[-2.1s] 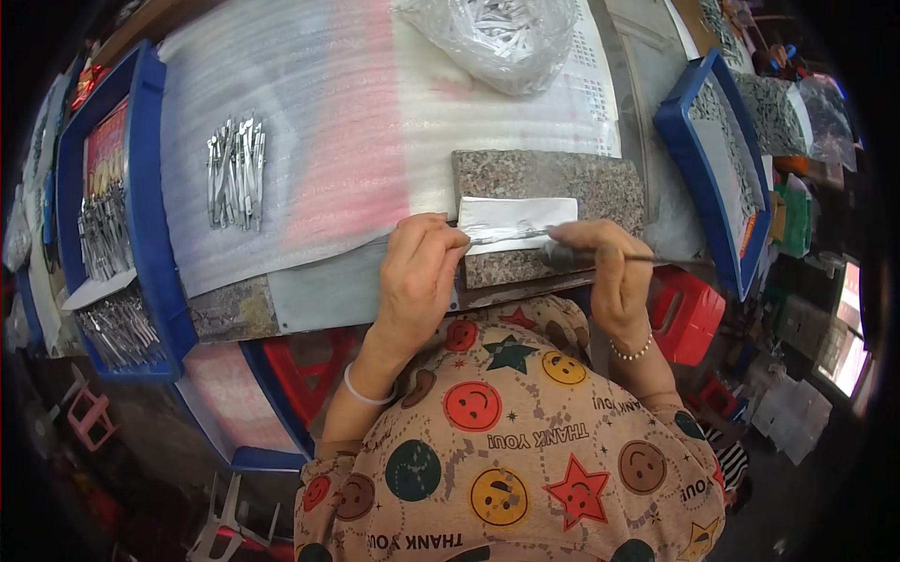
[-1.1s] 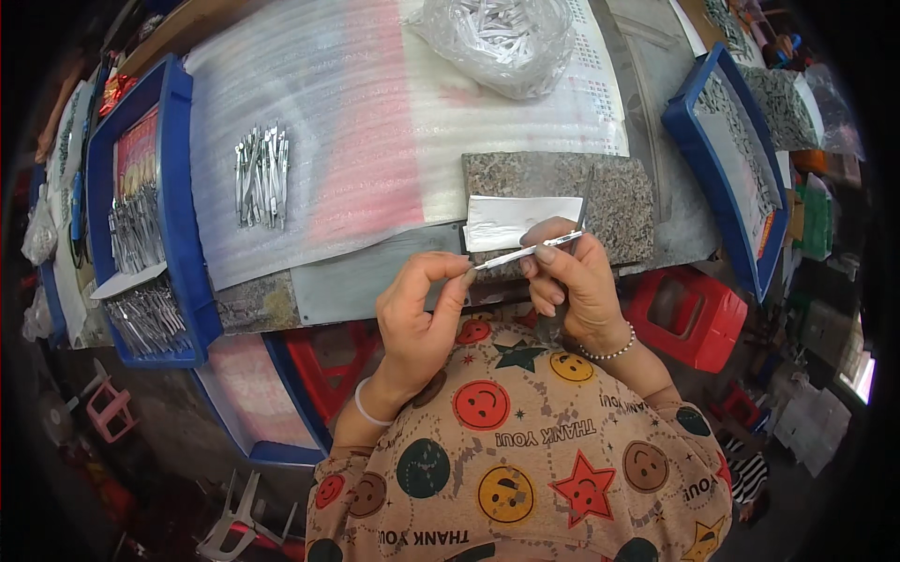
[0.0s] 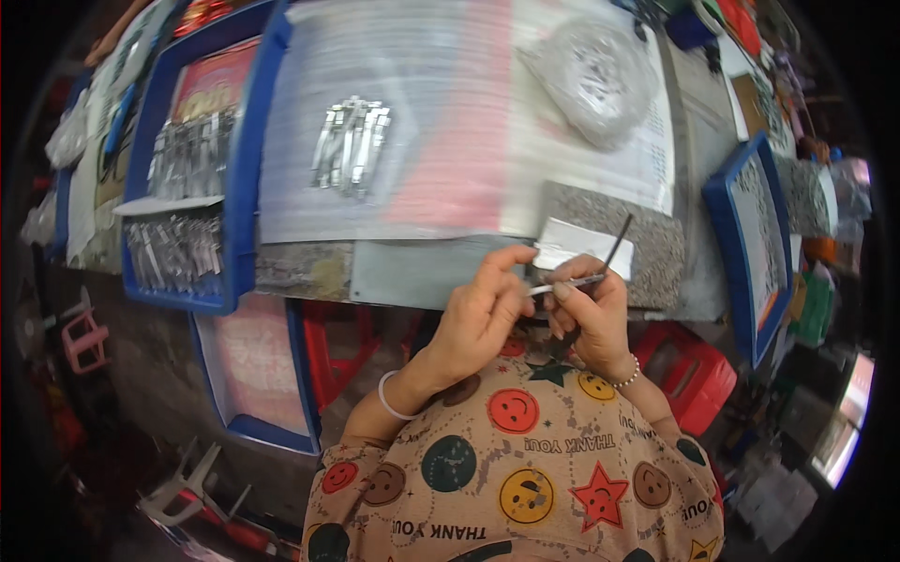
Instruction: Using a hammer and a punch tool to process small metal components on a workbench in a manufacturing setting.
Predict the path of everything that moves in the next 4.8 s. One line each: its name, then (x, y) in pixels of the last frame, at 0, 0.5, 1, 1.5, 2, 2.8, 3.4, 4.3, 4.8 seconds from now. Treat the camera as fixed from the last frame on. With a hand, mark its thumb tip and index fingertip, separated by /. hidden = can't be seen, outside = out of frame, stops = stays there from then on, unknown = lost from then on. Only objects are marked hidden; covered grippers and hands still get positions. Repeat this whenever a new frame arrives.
small hammer with thin metal handle: (602, 273) (530, 292) (409, 276) (373, 335) (374, 333) (476, 328) (477, 328) (600, 60) (616, 61)
thin silver metal strip: (562, 284) (338, 127) hidden hidden hidden hidden hidden hidden hidden
thin silver metal strip: hidden hidden hidden hidden hidden hidden hidden (368, 293) (441, 314)
left hand: (525, 291)/(528, 253) (353, 154)/(342, 138) (709, 543)/(716, 514) outside/(704, 536) outside/(689, 530) (221, 165)/(215, 166) (217, 172)/(210, 153) (317, 297)/(324, 276) (413, 298)/(428, 289)
right hand: (556, 285)/(555, 279) (498, 301)/(491, 298) (388, 298)/(384, 310) (356, 358)/(358, 363) (363, 358)/(367, 363) (463, 348)/(462, 346) (463, 344)/(466, 339) (588, 85)/(590, 73) (599, 87)/(600, 71)

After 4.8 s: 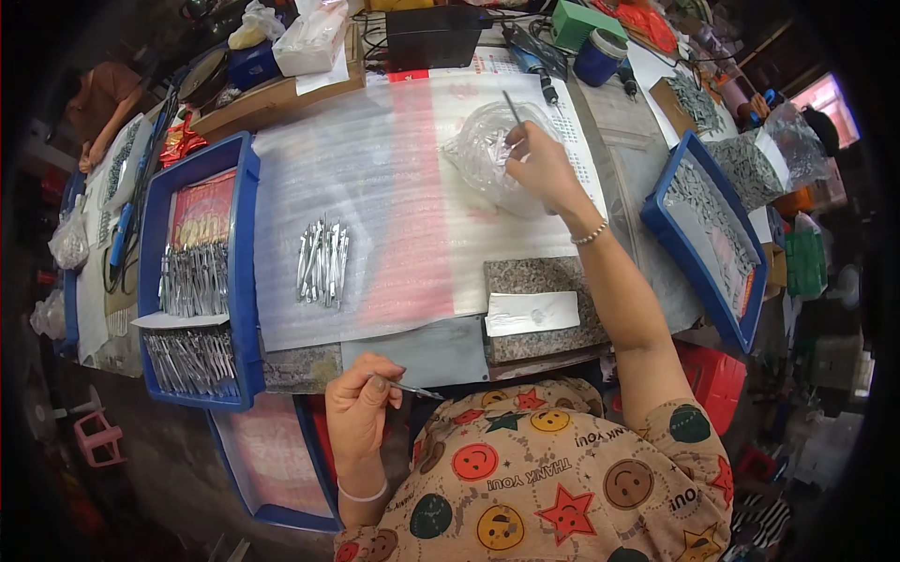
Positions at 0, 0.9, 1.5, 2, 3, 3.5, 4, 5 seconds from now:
small hammer with thin metal handle: (523, 131) (533, 289) (517, 315) (529, 327) (521, 372) (558, 394) (594, 327) (561, 323)
thin silver metal strip: (408, 389) (470, 362) (475, 374) (472, 369) (484, 362) (519, 352) (523, 321) (511, 322)
short silvery-white insert: hidden (485, 314) (475, 316) (483, 338) (473, 349) (514, 351) hidden hidden
left hand: (383, 379)/(395, 371) (470, 334)/(472, 333) (456, 331)/(467, 338) (470, 339)/(472, 322) (446, 327)/(467, 319) (502, 354)/(507, 343) (502, 331)/(504, 323) (486, 335)/(486, 325)
right hand: (514, 160)/(512, 145) (496, 297)/(492, 293) (483, 329)/(474, 315) (492, 354)/(491, 348) (501, 373)/(488, 352) (549, 368)/(536, 350) (582, 321)/(564, 304) (544, 320)/(534, 318)

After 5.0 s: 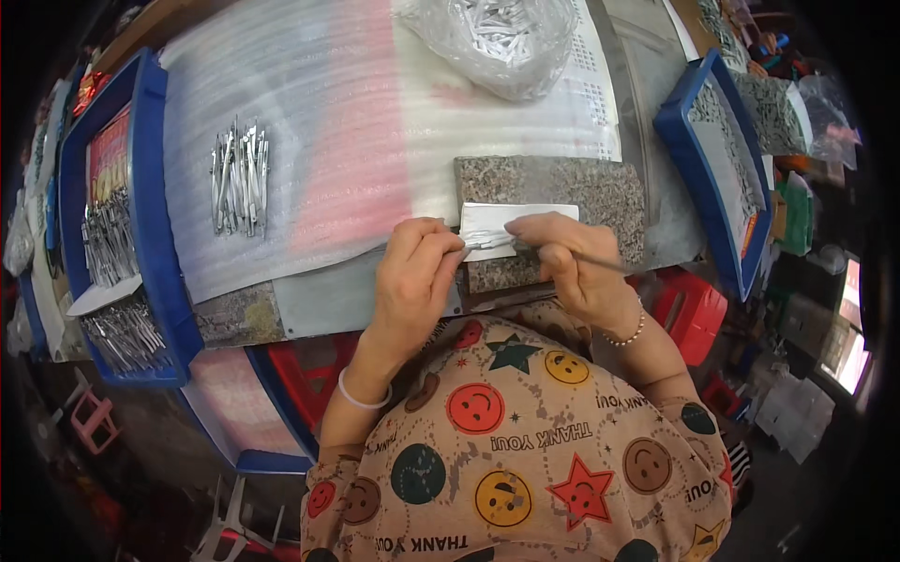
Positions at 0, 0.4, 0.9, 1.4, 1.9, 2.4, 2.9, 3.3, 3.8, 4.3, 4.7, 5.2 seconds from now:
small hammer with thin metal handle: (565, 253) (540, 244) (536, 280) (576, 280) (629, 268) (551, 249) (524, 243) (546, 239) (626, 264) (640, 327) (650, 264) (571, 293)
thin silver metal strip: (495, 243) (471, 244) (469, 247) (494, 248) (513, 243) (511, 261) (481, 266) (509, 252) (524, 228) (522, 229) (523, 230) (233, 166)
left hand: (460, 255)/(460, 244) (456, 253)/(458, 240) (458, 253)/(460, 242) (458, 255)/(459, 247) (451, 251)/(452, 244) (445, 298)/(440, 292) (434, 294)/(423, 260) (456, 291)/(456, 276) (487, 250)/(488, 241) (486, 261)/(488, 249) (478, 250)/(485, 242) (228, 218)/(224, 218)
right hand: (544, 249)/(526, 239) (494, 246)/(491, 238) (493, 276)/(492, 257) (565, 264)/(536, 249) (619, 257)/(581, 260) (526, 249)/(501, 241) (472, 262)/(466, 268) (507, 242)/(498, 250) (679, 257)/(607, 231) (556, 263)/(541, 247) (657, 244)/(597, 224) (542, 277)/(515, 268)

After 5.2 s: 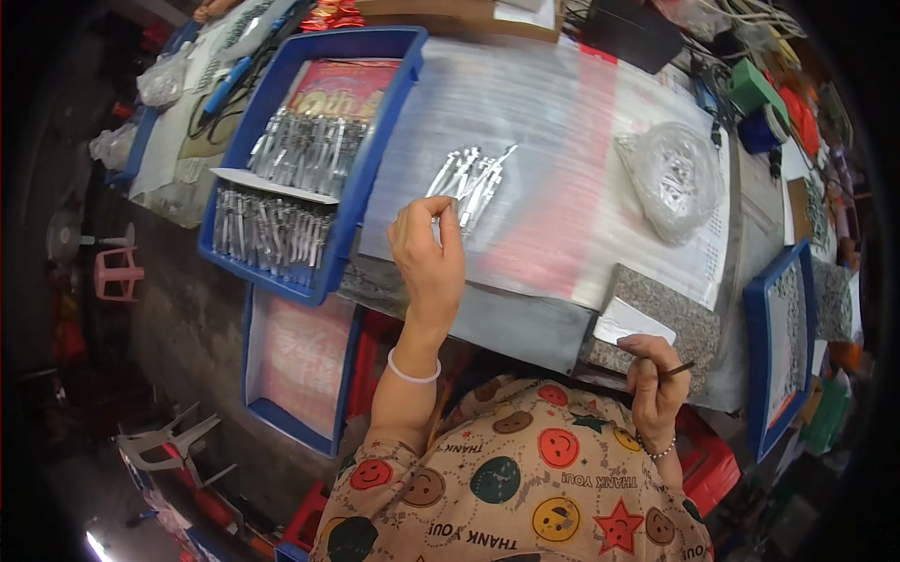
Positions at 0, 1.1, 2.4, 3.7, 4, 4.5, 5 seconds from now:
small hammer with thin metal handle: (661, 377) (595, 369) (660, 147) (629, 329) (646, 333) (623, 357) (594, 394)
thin silver metal strip: hidden hidden (547, 370) (573, 353) (572, 355) (583, 363) (583, 350)
short silvery-white insert: hidden hidden hidden (598, 336) (593, 333) (580, 339) (579, 339)
left hand: (454, 209)/(450, 206) (316, 157)/(315, 155) (536, 358)/(549, 357) (588, 326)/(590, 324) (576, 315)/(579, 316) (569, 309)/(580, 315) (569, 316)/(582, 323)
right hand: (647, 360)/(633, 348) (586, 372)/(584, 362) (661, 178)/(663, 157) (611, 348)/(607, 333) (613, 342)/(605, 330) (597, 364)/(594, 344) (589, 372)/(593, 355)

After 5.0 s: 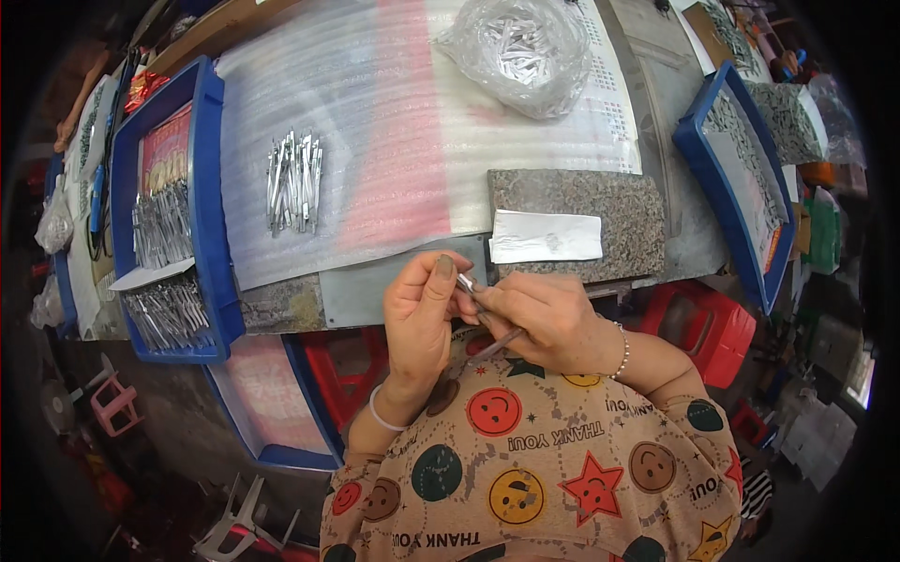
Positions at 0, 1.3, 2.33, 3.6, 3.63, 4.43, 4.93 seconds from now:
small hammer with thin metal handle: (512, 336) (653, 266) (562, 255) (610, 244) (614, 243) (617, 287) (573, 254)
thin silver metal strip: (475, 292) (538, 247) (506, 244) (529, 246) (530, 247) (542, 249) (539, 260)
left hand: (439, 263)/(462, 262) (501, 255)/(506, 245) (492, 253)/(496, 243) (491, 256)/(492, 246) (490, 257)/(491, 247) (482, 264)/(479, 256) (496, 292)/(490, 279)
right hand: (498, 311)/(487, 295) (612, 253)/(602, 231) (522, 252)/(522, 243) (583, 238)/(564, 234) (585, 230)/(568, 230) (602, 276)/(588, 267) (541, 254)/(533, 254)

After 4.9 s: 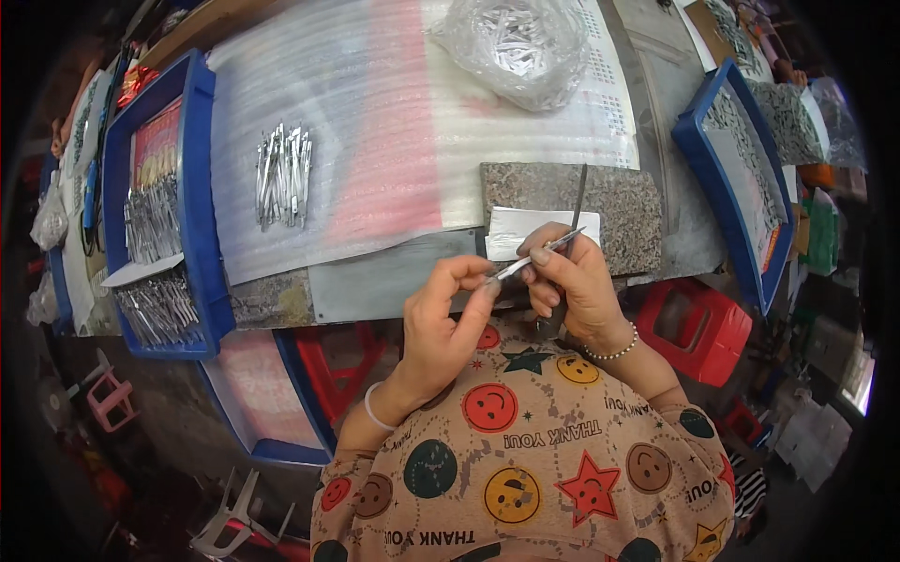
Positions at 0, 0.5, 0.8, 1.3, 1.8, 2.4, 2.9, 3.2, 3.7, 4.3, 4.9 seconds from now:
small hammer with thin metal handle: (570, 250) (545, 237) (520, 239) (502, 272) (507, 280) (486, 299) (472, 305) (469, 305) (576, 193) (513, 38) (554, 188)
thin silver metal strip: (534, 256) (516, 255) (489, 252) (263, 162) hidden hidden hidden hidden hidden hidden hidden
thin silver metal strip: hidden hidden hidden hidden hidden hidden hidden hidden (211, 297) (396, 310) (477, 285)
left hand: (489, 288)/(484, 274) (468, 274)/(464, 245) (453, 277)/(449, 242) (273, 189)/(260, 163) (210, 226)/(202, 216) (189, 227)/(185, 231) (189, 225)/(185, 224) (184, 227)/(179, 228) (193, 270)/(194, 270) (373, 316)/(381, 295) (447, 252)/(464, 245)
right hand: (537, 250)/(528, 249) (502, 258)/(499, 260) (484, 251)/(480, 250) (468, 279)/(460, 276) (473, 291)/(468, 288) (457, 320)/(454, 309) (455, 327)/(448, 312) (461, 328)/(457, 313) (539, 205)/(530, 196) (532, 49)/(533, 49) (495, 215)/(480, 189)

